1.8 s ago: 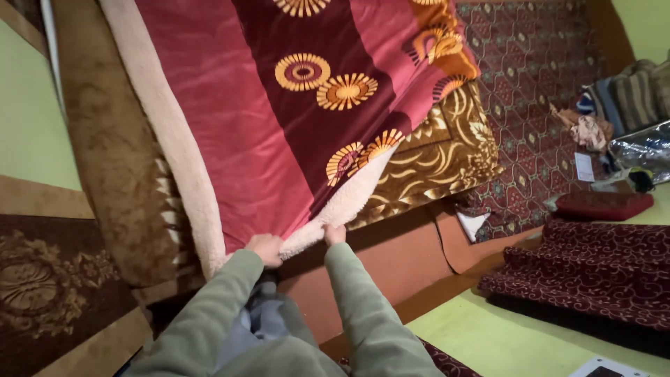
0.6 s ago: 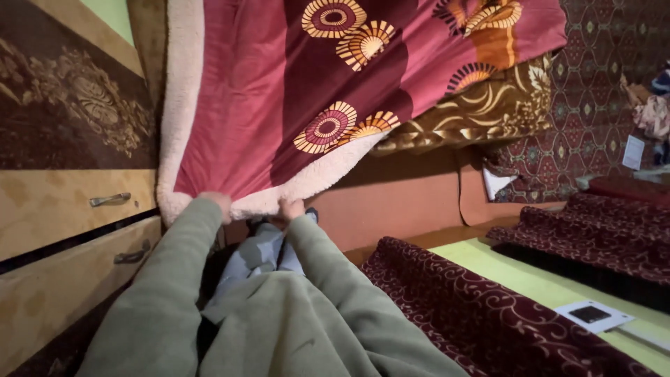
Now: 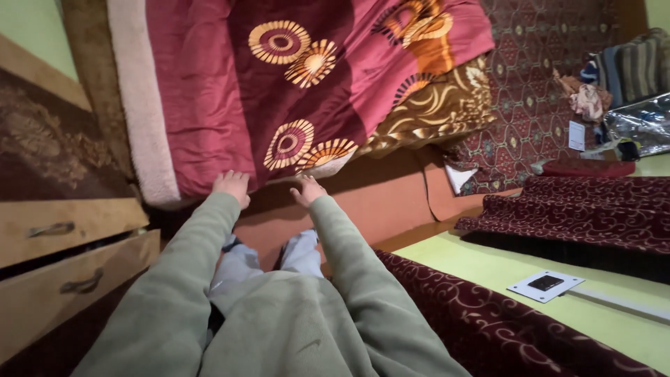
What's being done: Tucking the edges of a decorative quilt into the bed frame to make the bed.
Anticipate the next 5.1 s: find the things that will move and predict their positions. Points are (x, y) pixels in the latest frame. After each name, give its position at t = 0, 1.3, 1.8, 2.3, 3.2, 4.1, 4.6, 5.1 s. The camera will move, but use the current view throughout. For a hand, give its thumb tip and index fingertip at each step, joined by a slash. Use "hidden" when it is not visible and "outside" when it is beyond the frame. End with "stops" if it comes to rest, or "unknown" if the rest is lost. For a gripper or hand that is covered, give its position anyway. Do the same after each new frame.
pink and maroon patterned quilt: (288, 79) (288, 79) (288, 79) (288, 79) (354, 95) (324, 85) (370, 63) (398, 57)
left hand: (246, 196)/(246, 175) (406, 131)/(407, 116) (414, 118)/(408, 104) (412, 141)/(406, 129) (390, 85)/(390, 87) (375, 44)/(385, 22) (373, 42)/(374, 24) (414, 108)/(404, 111)
right hand: (290, 188)/(296, 178) (436, 137)/(441, 128) (449, 118)/(448, 108) (441, 132)/(435, 124) (427, 69)/(426, 71) (408, 40)/(419, 19) (412, 27)/(408, 21) (450, 89)/(452, 89)

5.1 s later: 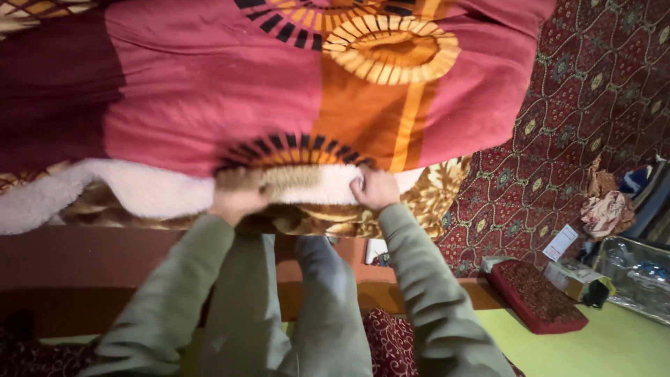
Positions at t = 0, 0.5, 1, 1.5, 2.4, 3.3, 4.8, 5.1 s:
pink and maroon patterned quilt: (251, 89) (311, 170) (334, 225) (351, 252) (351, 252) (351, 252) (474, 206) (484, 233)
left hand: (268, 187)/(253, 181) (285, 231)/(266, 226) (291, 287)/(287, 269) (325, 277)/(321, 263) (428, 240)/(417, 231) (469, 248)/(461, 243) (439, 276)/(424, 269) (467, 306)/(445, 299)
right hand: (352, 180)/(362, 179) (363, 236)/(369, 233) (363, 294)/(364, 276) (386, 287)/(385, 276) (459, 227)/(454, 215) (485, 204)/(474, 196) (450, 220)/(468, 194) (487, 255)/(491, 233)

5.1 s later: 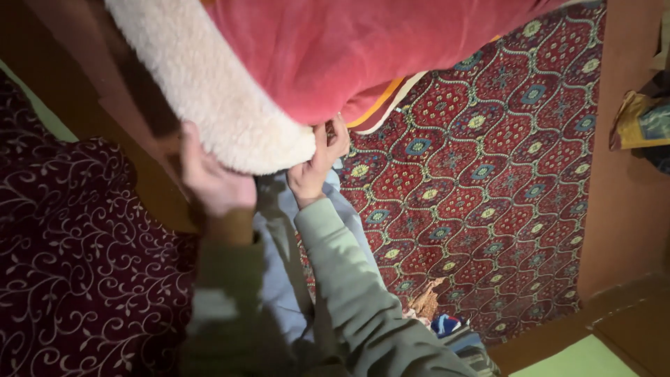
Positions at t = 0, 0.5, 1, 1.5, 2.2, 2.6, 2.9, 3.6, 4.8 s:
pink and maroon patterned quilt: (314, 52) (336, 49) (297, 68) outside stops
left hand: (193, 111)/(179, 97) (304, 109)/(281, 89) (233, 133)/(207, 138) (234, 174)/(230, 169) (334, 141)/(333, 103) (502, 57)/outside outside outside outside
right hand: (290, 140)/(319, 116) (290, 130)/(301, 111) (265, 198)/(268, 179) (284, 204)/(283, 196) (426, 162)/(431, 144) (583, 128)/(594, 103) outside outside outside

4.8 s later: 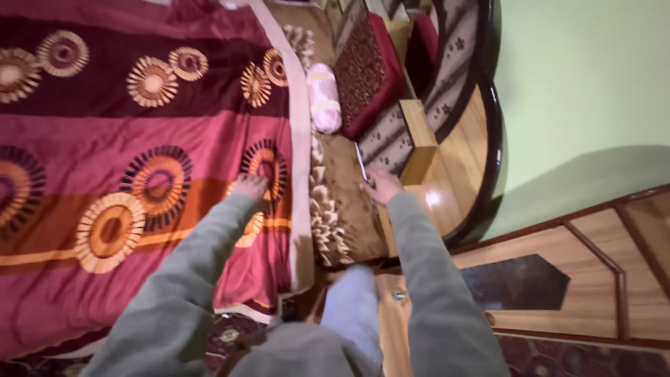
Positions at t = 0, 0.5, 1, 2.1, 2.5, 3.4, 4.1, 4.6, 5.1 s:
left hand: (267, 189)/(268, 180) (292, 135)/(282, 111) (289, 64)/(287, 48) outside outside outside outside (265, 3)/(249, 12) (260, 27)/(250, 30)
right hand: (359, 184)/(364, 170) (359, 101)/(359, 90) outside outside outside outside outside outside/(236, 0) (256, 5)/(237, 13)

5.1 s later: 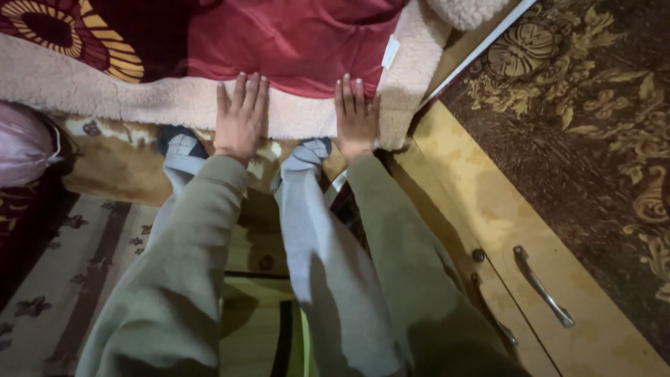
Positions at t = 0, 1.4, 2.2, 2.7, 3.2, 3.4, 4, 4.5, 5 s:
pink and maroon patterned quilt: (230, 47) (203, 44) (229, 92) (216, 74) (216, 56) (216, 55) outside hidden hidden
left hand: (259, 109)/(264, 80) (244, 238)/(238, 227) (286, 250)/(285, 242) (258, 246)/(265, 231) (267, 244)/(264, 226) (266, 240)/(264, 224) (222, 205)/(219, 184) outside unknown
right hand: (338, 137)/(338, 83) (315, 251)/(336, 233) (337, 265)/(354, 250) (324, 260)/(338, 240) (322, 258)/(329, 235) (313, 264)/(322, 242) (273, 213)/(277, 192) (164, 25)/outside unknown

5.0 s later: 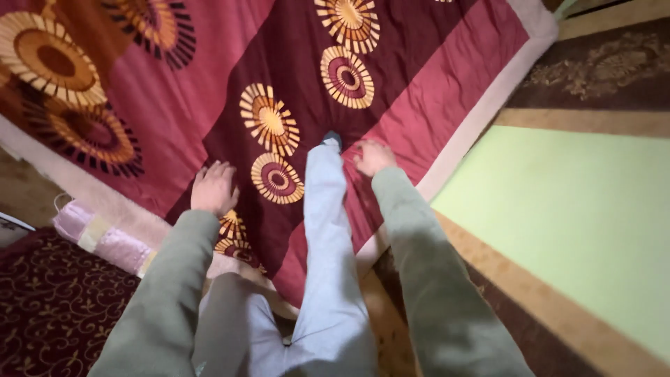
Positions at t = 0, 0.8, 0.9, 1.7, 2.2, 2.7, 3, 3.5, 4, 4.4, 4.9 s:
pink and maroon patterned quilt: (251, 110) (251, 110) (251, 110) (251, 110) (251, 110) (251, 110) (251, 110) outside outside outside outside
left hand: (237, 190)/(234, 170) outside outside outside outside (473, 14)/(460, 33) outside/(493, 15) (495, 7)/(484, 16) outside outside outside
right hand: (354, 156)/(355, 145) outside outside outside outside outside outside outside outside outside outside

